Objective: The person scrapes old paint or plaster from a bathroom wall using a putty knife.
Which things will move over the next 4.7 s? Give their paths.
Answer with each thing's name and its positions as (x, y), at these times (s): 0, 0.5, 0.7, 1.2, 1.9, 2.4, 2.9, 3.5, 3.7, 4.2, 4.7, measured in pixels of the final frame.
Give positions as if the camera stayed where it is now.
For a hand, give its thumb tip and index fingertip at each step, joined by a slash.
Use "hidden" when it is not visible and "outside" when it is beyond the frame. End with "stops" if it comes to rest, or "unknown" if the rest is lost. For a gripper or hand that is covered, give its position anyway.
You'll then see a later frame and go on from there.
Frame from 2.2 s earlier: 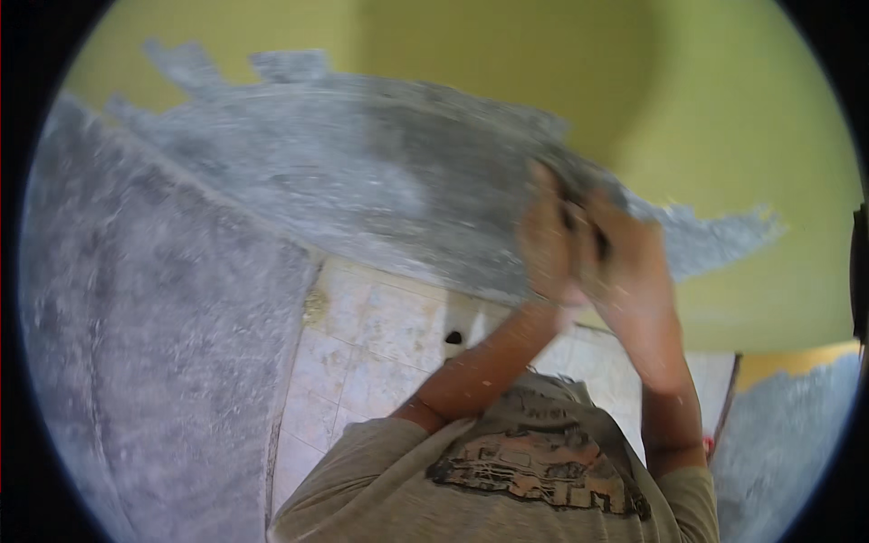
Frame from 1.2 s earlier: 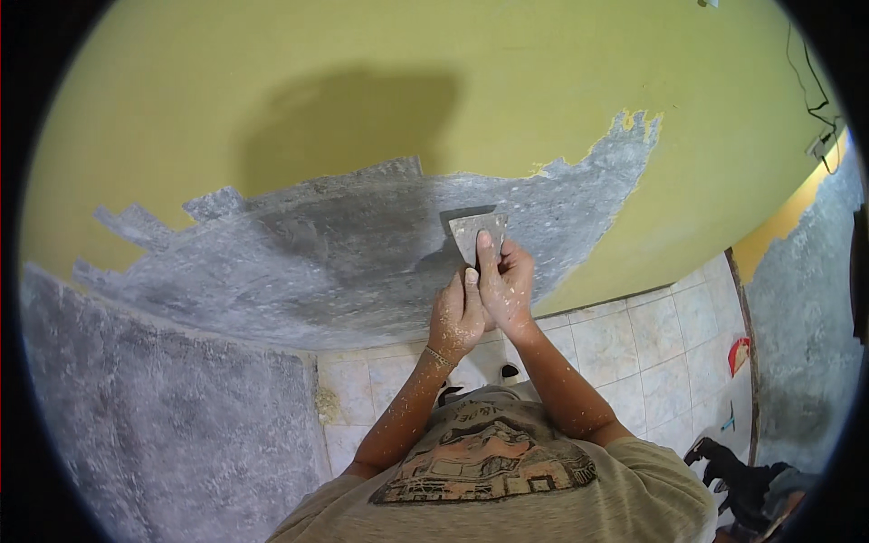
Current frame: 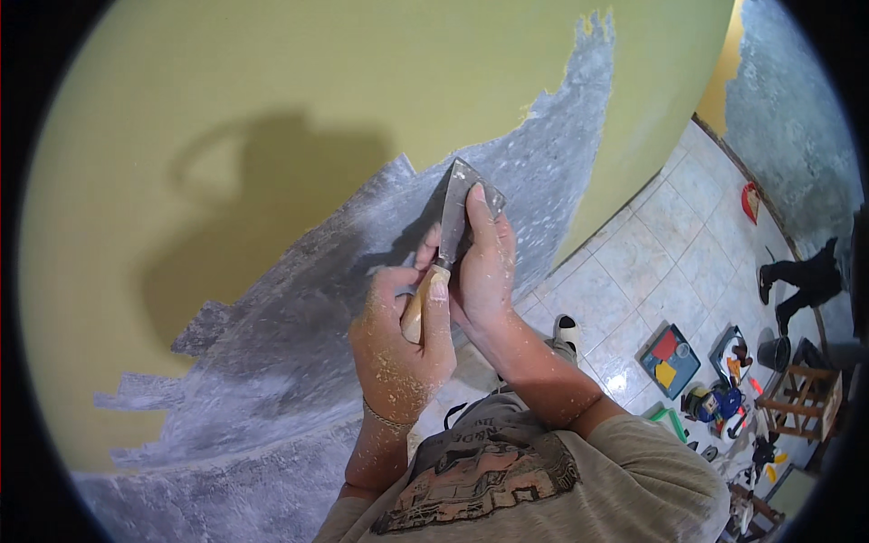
putty knife with wooden handle: (449, 242) (436, 225) (433, 221) (435, 221) (448, 205) (456, 201) (474, 184) (478, 184) (486, 174) (491, 166) (504, 151)
left hand: (439, 284)/(423, 287) (426, 276)/(407, 294) (422, 274)/(404, 295) (426, 278)/(405, 297) (435, 265)/(416, 285) (449, 257)/(426, 279) (464, 242)/(443, 267) (479, 227)/(456, 252) (487, 218)/(461, 245) (493, 210)/(468, 235) (504, 197)/(477, 219)
right hand: (481, 187)/(450, 215) (462, 181)/(434, 216) (463, 179)/(432, 203) (459, 182)/(430, 208) (465, 172)/(432, 209) (474, 166)/(441, 199) (486, 158)/(457, 187) (498, 145)/(461, 174) (505, 139)/(471, 167) (515, 131)/(475, 159) (516, 126)/(480, 155)

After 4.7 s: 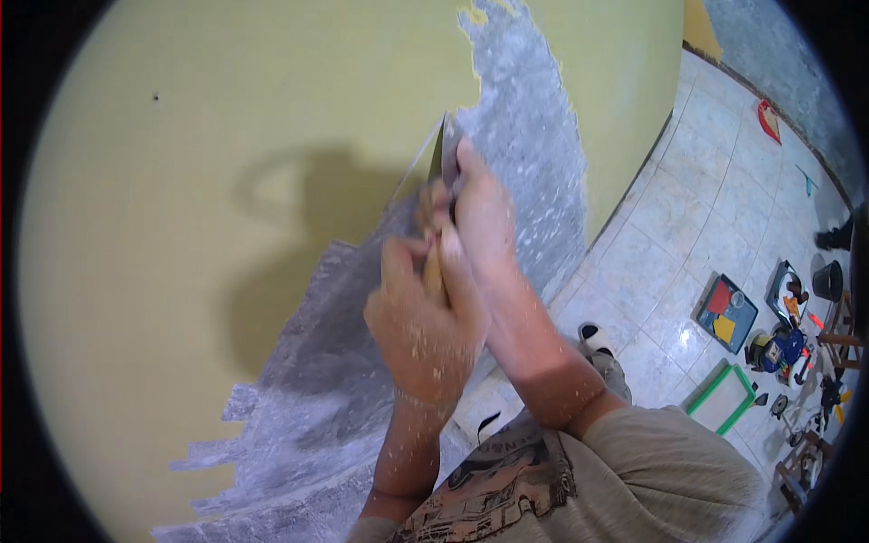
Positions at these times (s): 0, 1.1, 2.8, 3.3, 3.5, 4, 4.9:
putty knife with wooden handle: (451, 182) (486, 205) (517, 187) (513, 131) (514, 118) (502, 117) (473, 148)
left hand: (451, 240)/(435, 266) (464, 207)/(474, 195) (493, 194)/(493, 195) (504, 127)/(550, 98) (502, 120)/(551, 99) (477, 129)/(520, 98) (451, 158)/(488, 134)
right hand: (466, 143)/(435, 188) (486, 192)/(479, 206) (546, 189)/(544, 189) (599, 125)/(523, 99) (602, 127)/(523, 95) (586, 107)/(507, 97) (564, 140)/(477, 129)

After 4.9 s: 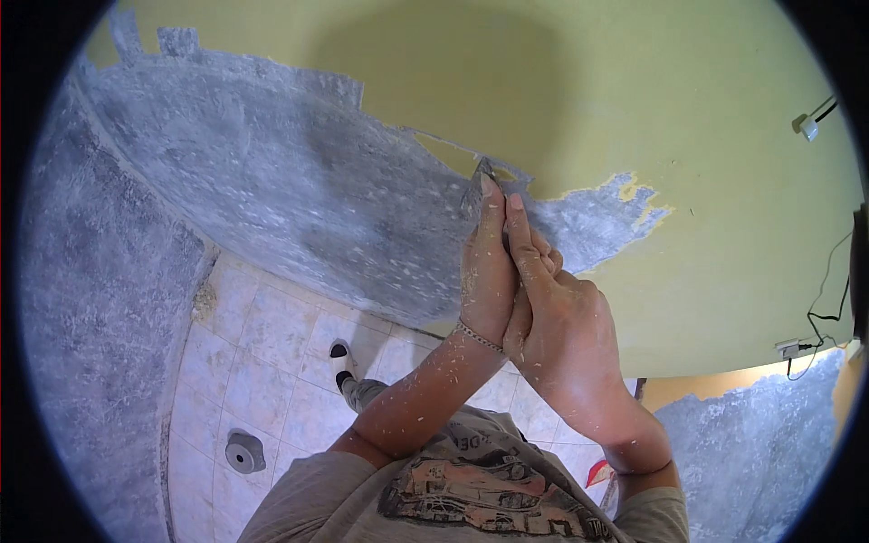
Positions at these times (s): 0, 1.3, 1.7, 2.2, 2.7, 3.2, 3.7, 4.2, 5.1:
putty knife with wooden handle: (497, 204) (461, 182) (434, 166) (519, 198) (517, 208) (517, 204) (481, 184) (481, 178) (465, 171)
left hand: (481, 184)/(515, 216) (429, 160)/(476, 197) (426, 158)/(462, 202) (497, 190)/(540, 229) (485, 191)/(530, 242) (491, 184)/(526, 220) (463, 167)/(501, 205) (457, 169)/(487, 209) (446, 169)/(473, 192)
right hand: (526, 290)/(518, 205) (481, 266)/(481, 183) (472, 259)/(463, 179) (545, 293)/(535, 231) (535, 296)/(532, 223) (535, 282)/(531, 220) (508, 274)/(503, 209) (496, 276)/(494, 209) (474, 266)/(483, 198)

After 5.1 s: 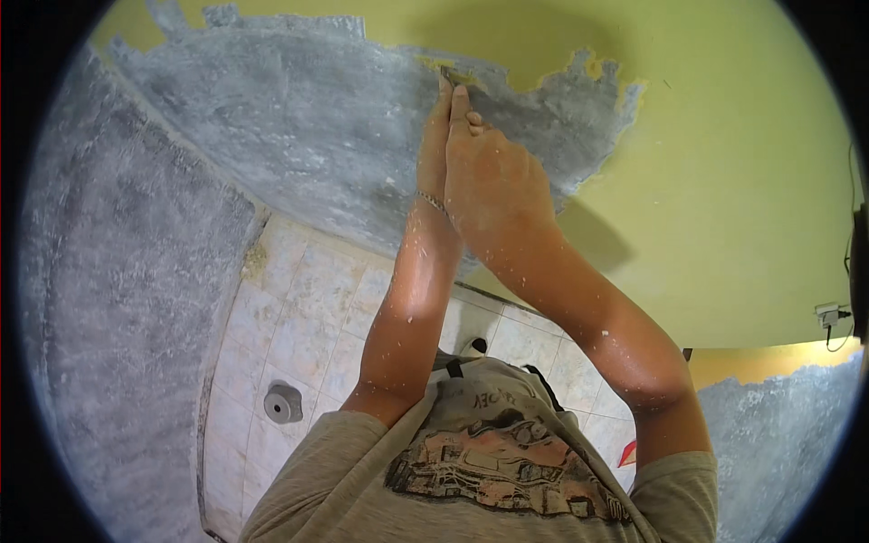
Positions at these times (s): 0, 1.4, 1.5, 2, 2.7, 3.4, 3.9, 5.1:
putty knife with wooden handle: (452, 84) (461, 104) (460, 97) (452, 91) (446, 91) (485, 113) (489, 121) (425, 89)
left hand: (439, 87)/(466, 104) (442, 96)/(471, 131) (443, 93)/(474, 123) (443, 78)/(481, 105) (426, 80)/(456, 106) (461, 95)/(495, 122) (467, 104)/(501, 137) (420, 83)/(451, 114)
right hand: (467, 163)/(470, 104) (491, 186)/(475, 126) (498, 179)/(476, 123) (494, 167)/(466, 115) (467, 167)/(449, 121) (511, 180)/(487, 129) (510, 197)/(495, 137) (457, 161)/(442, 109)

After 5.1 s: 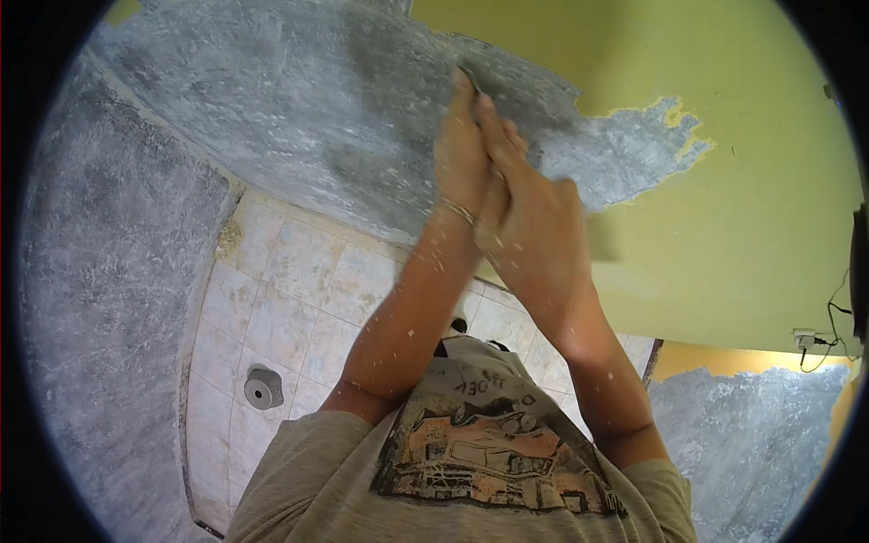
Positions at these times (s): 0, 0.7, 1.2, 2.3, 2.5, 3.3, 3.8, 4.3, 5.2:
putty knife with wooden handle: (474, 88) (473, 76) (463, 65) (471, 68) (476, 72) (549, 126) (543, 189) (541, 171) (552, 177)
left hand: (463, 77)/(492, 117) (446, 58)/(493, 97) (433, 48)/(481, 83) (443, 50)/(497, 74) (446, 51)/(498, 75) (526, 97)/(560, 146) (532, 148)/(536, 180) (538, 171)/(518, 172) (509, 226)/(509, 218)
right hand: (509, 182)/(498, 118) (505, 170)/(485, 108) (496, 138)/(466, 75) (509, 145)/(480, 90) (511, 144)/(482, 87) (575, 212)/(563, 151) (527, 245)/(553, 186) (542, 190)/(543, 188) (570, 145)/(533, 167)

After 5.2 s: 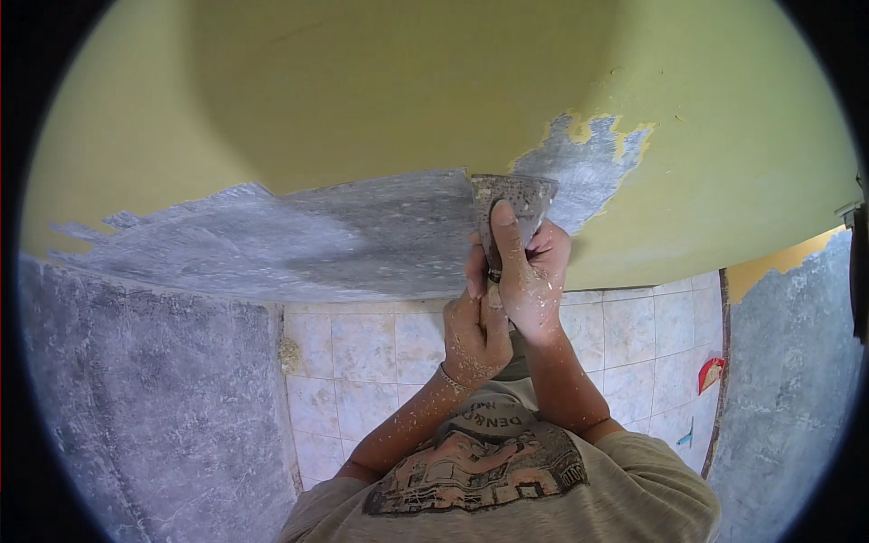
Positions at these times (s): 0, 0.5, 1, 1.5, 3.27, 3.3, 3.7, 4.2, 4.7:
putty knife with wooden handle: (513, 228) (512, 229) (505, 226) (508, 215) (519, 222) (520, 216) (529, 222) (535, 216) (527, 209)
left hand: (497, 293)/(498, 277) (497, 293)/(494, 279) (501, 293)/(500, 279) (498, 286)/(499, 280) (514, 284)/(513, 280) (515, 286)/(515, 282) (523, 290)/(520, 277) (529, 287)/(528, 280) (521, 287)/(520, 287)
right hand: (507, 200)/(484, 239) (495, 201)/(484, 251) (496, 196)/(484, 253) (496, 185)/(483, 241) (508, 189)/(496, 240) (508, 188)/(496, 239) (518, 191)/(505, 242) (522, 187)/(509, 238) (519, 181)/(508, 234)

